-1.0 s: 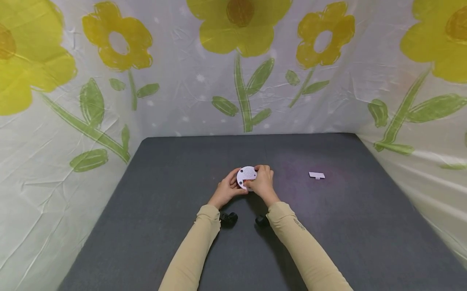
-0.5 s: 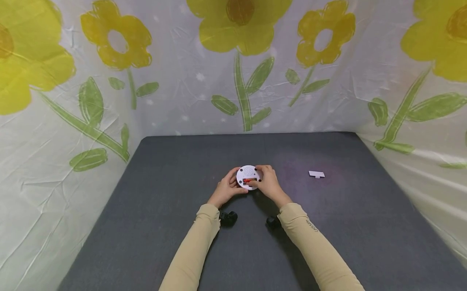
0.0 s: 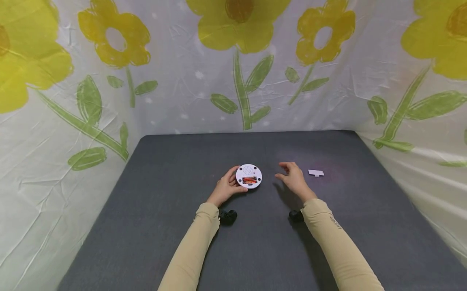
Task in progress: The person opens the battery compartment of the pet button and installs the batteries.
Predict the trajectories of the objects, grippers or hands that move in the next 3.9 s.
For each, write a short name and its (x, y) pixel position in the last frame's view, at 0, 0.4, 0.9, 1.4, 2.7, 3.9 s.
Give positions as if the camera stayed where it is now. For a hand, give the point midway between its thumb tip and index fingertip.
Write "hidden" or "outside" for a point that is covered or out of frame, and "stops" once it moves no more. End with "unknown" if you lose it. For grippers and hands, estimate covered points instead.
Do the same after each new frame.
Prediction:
small white battery cover: (316, 173) (316, 173) (316, 172) (316, 172) (300, 172) (252, 181)
right hand: (273, 170) (298, 170) (311, 173) (311, 172) (297, 173) (249, 182)

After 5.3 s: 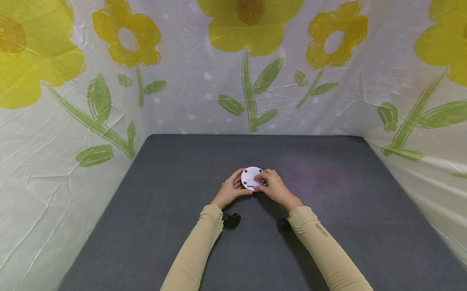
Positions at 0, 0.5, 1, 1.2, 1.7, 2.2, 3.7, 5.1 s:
round blue and white pet button: (252, 179) (252, 179) (253, 179) (253, 179) (254, 179) (254, 179) (258, 167) (258, 174)
left hand: (244, 179) (244, 179) (244, 179) (244, 179) (245, 179) (244, 179) (249, 169) (250, 172)
right hand: (250, 184) (250, 183) (254, 178) (254, 178) (255, 178) (257, 177) (263, 165) unknown

